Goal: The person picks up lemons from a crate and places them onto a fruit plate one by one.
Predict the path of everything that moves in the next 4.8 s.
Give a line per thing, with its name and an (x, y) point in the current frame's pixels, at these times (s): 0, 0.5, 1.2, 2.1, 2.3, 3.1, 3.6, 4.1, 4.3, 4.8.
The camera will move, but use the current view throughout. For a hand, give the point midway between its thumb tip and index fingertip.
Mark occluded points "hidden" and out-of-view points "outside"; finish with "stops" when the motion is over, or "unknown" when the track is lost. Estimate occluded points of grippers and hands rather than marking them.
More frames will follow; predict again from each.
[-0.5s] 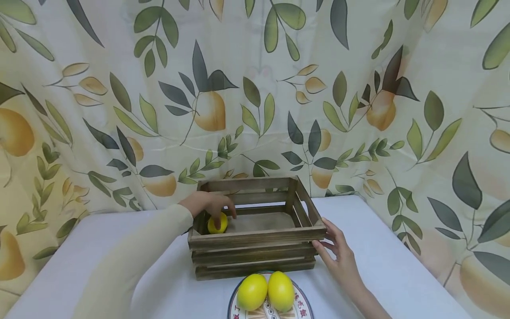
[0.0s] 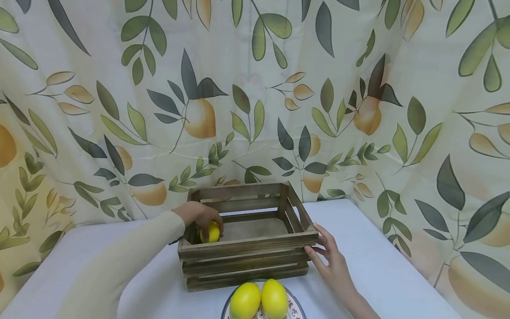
yellow lemon: (210, 232) (210, 232) (218, 228) (228, 223) (230, 222) (226, 212) (233, 222) (253, 260) (256, 274) (260, 317)
left hand: (224, 237) (224, 238) (231, 233) (240, 228) (243, 229) (240, 217) (245, 230) (265, 268) (269, 285) outside

